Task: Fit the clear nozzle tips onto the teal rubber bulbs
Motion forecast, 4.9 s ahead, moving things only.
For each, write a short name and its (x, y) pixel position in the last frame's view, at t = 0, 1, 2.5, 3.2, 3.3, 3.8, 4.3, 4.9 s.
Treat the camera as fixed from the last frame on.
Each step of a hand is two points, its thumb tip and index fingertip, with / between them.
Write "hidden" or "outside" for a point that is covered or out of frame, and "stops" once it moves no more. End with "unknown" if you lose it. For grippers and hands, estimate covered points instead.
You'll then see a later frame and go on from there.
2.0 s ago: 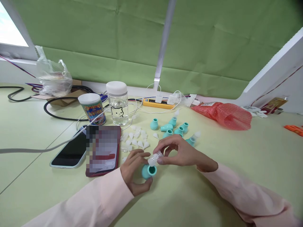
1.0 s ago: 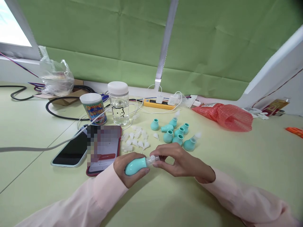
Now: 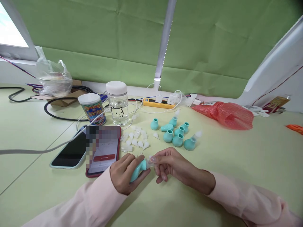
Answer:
teal rubber bulb: (139, 170) (137, 176) (129, 165) (129, 172) (128, 176) (129, 180) (168, 141) (187, 122)
clear plastic connector tube: (151, 163) (156, 169) (146, 159) (145, 163) (145, 166) (147, 169) (175, 136) (191, 117)
translucent white nozzle tip: hidden hidden (156, 155) (155, 159) (155, 161) (157, 164) (180, 132) (193, 113)
left hand: (147, 168)/(145, 158) (149, 178)/(150, 166) (143, 165)/(144, 161) (142, 171)/(141, 161) (143, 175)/(142, 164) (144, 178)/(143, 165) (147, 178)/(153, 159) (146, 176)/(149, 161)
right hand: (151, 159)/(154, 170) (150, 147)/(145, 144) (158, 161)/(161, 154) (154, 163)/(164, 163) (155, 167)/(166, 165) (156, 171)/(167, 168) unknown

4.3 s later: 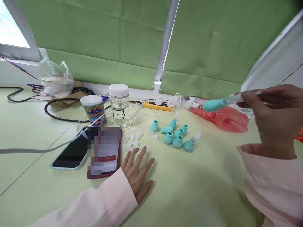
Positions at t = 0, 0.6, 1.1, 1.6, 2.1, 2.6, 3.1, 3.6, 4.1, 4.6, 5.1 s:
teal rubber bulb: (167, 144) (186, 125) stops
clear plastic connector tube: (175, 138) (190, 120) stops
translucent white nozzle tip: (180, 134) (192, 116) stops
left hand: (148, 179)/(154, 160) (147, 177)/(150, 162) (144, 171)/(147, 170) (145, 166)/(148, 167) (142, 164)/(145, 167) (140, 163)/(145, 166) (142, 160)/(142, 159) (144, 162)/(143, 161) (143, 161)/(143, 160) (148, 160)/(145, 163) (147, 162)/(143, 164)

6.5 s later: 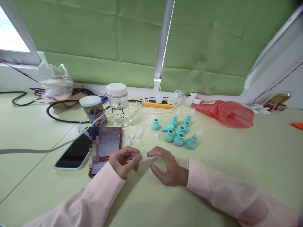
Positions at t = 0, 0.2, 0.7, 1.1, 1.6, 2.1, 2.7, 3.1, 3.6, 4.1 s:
teal rubber bulb: (155, 125) (155, 125) (155, 125) (155, 125) (155, 125) (153, 122) (149, 171) (153, 170) (156, 166) (157, 166)
clear plastic connector tube: (143, 157) (145, 156) (140, 155) (141, 153) (140, 154) (140, 155) (136, 153) (142, 161) (143, 162) (145, 164)
left hand: (143, 157)/(140, 157) (141, 155)/(140, 153) (143, 160)/(141, 152) (143, 153)/(142, 153) (142, 156)/(140, 153) (143, 157)/(141, 152) (137, 154)/(137, 149) (144, 161)/(145, 158) (146, 162)/(146, 158) (148, 166)/(149, 163)
right hand: (153, 166)/(149, 158) (152, 163)/(147, 153) (159, 140)/(158, 130) (151, 137)/(146, 133) (151, 135)/(147, 127) (157, 127)/(153, 127) (145, 180)/(142, 167) (146, 172)/(147, 167) (152, 167)/(154, 165) (154, 177)/(160, 173)

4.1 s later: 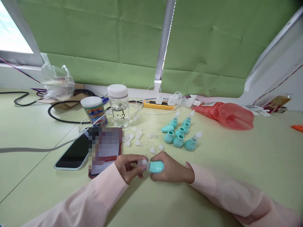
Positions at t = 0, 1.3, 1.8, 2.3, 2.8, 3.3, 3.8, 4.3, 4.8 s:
teal rubber bulb: (157, 167) (147, 170) (145, 171) (137, 175) (135, 176) (136, 179) (136, 181) (132, 183) (131, 176)
clear plastic connector tube: (144, 165) (137, 163) (150, 164) (146, 163) (147, 169) (149, 172) (148, 174) (145, 170) (142, 169)
translucent white nozzle tip: (160, 148) (160, 148) (160, 147) (155, 160) (154, 164) (155, 168) (155, 171) (152, 164) (152, 164)
left hand: (148, 167)/(149, 163) (145, 167)/(144, 159) (148, 168)/(153, 161) (146, 167)/(149, 168) (148, 170)/(151, 172) (151, 172)/(150, 179) (153, 175)/(153, 181) (147, 169)/(148, 179) (146, 173)/(150, 173)
right hand: (154, 178)/(159, 174) (159, 148)/(157, 143) (164, 146)/(162, 148) (156, 168)/(154, 160) (157, 174)/(149, 162) (158, 180)/(151, 171) (159, 184)/(153, 174) (152, 171)/(145, 163) (149, 177)/(142, 166)

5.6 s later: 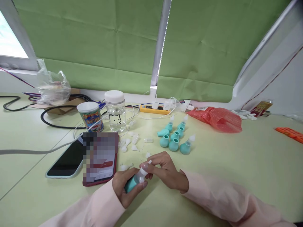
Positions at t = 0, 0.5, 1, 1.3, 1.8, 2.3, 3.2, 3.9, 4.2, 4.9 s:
teal rubber bulb: (131, 185) (132, 192) (132, 184) (148, 122) (149, 130) stops
clear plastic connector tube: (140, 176) (140, 176) (139, 172) (159, 119) (151, 124) stops
translucent white nozzle tip: (145, 169) (144, 168) (143, 164) (170, 115) (152, 119) stops
clear plastic connector tube: (149, 141) (149, 141) (149, 141) (149, 141) (149, 141) (147, 145) (144, 154) (121, 202) outside (142, 158)
left hand: (145, 183)/(146, 180) (147, 181)/(145, 184) (144, 179)/(145, 175) (134, 167)/(141, 161) (138, 168)/(144, 160) (138, 166)/(144, 164) (138, 168)/(142, 165) (138, 166)/(141, 167) (138, 166)/(141, 166) (137, 164)/(139, 163)
right hand: (144, 166)/(143, 179) (144, 162)/(145, 180) (142, 161)/(144, 173) (165, 116)/(162, 125) (151, 118)/(150, 116) (143, 130)/(140, 123) (145, 158)/(139, 152) outside outside/(108, 219) (143, 166)/(141, 154)

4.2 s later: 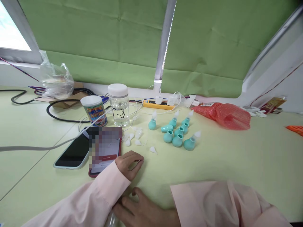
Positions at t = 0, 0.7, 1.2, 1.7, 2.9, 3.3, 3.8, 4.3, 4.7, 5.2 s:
clear plastic connector tube: (113, 219) (146, 152) (146, 156) (146, 158) (143, 163) (145, 160) (143, 160) (142, 153) (142, 153) (145, 156)
teal rubber bulb: (168, 137) (168, 137) (168, 137) (168, 137) (168, 137) (168, 137) (168, 136) (152, 157) (155, 150) (158, 153)
left hand: (142, 160)/(145, 161) (141, 158)/(143, 157) (140, 156)/(142, 154) (140, 156)/(145, 152) (142, 166)/(144, 161) (144, 164)/(144, 156) (143, 163)/(144, 157) (140, 158)/(140, 148) (138, 157)/(140, 149) (140, 158)/(142, 152)
right hand: (112, 226)/(114, 208) (147, 160)/(145, 148) (148, 160)/(146, 153) (149, 162)/(146, 156) (145, 168)/(144, 160) (148, 166)/(146, 154) (166, 136)/(168, 134) (153, 163)/(148, 148) (154, 158)/(150, 147) (158, 159)/(154, 152)

